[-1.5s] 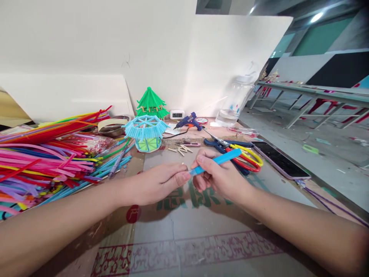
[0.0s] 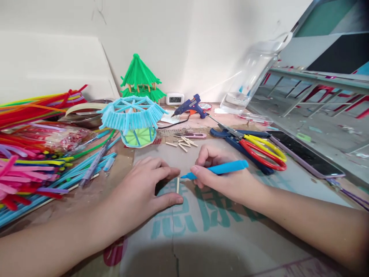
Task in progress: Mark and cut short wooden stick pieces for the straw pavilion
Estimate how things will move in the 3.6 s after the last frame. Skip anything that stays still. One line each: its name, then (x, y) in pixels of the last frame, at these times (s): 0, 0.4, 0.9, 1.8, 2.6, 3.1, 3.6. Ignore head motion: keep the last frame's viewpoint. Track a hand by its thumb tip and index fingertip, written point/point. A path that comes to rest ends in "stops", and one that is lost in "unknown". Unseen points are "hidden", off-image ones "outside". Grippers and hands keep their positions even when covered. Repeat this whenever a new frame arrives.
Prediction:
blue marker pen: (215, 170) (213, 171) (208, 174) (211, 181) (208, 180) (209, 187) (209, 186)
left hand: (183, 198)/(180, 176) (173, 196)/(178, 181) (179, 197)/(176, 181) (180, 197)/(176, 181) (173, 181)/(176, 185) stops
right hand: (188, 168)/(201, 170) (191, 173)/(199, 172) (188, 177)/(198, 175) (190, 187)/(200, 184) (187, 186)/(197, 182) (187, 195)/(198, 191) (188, 192)/(199, 189)

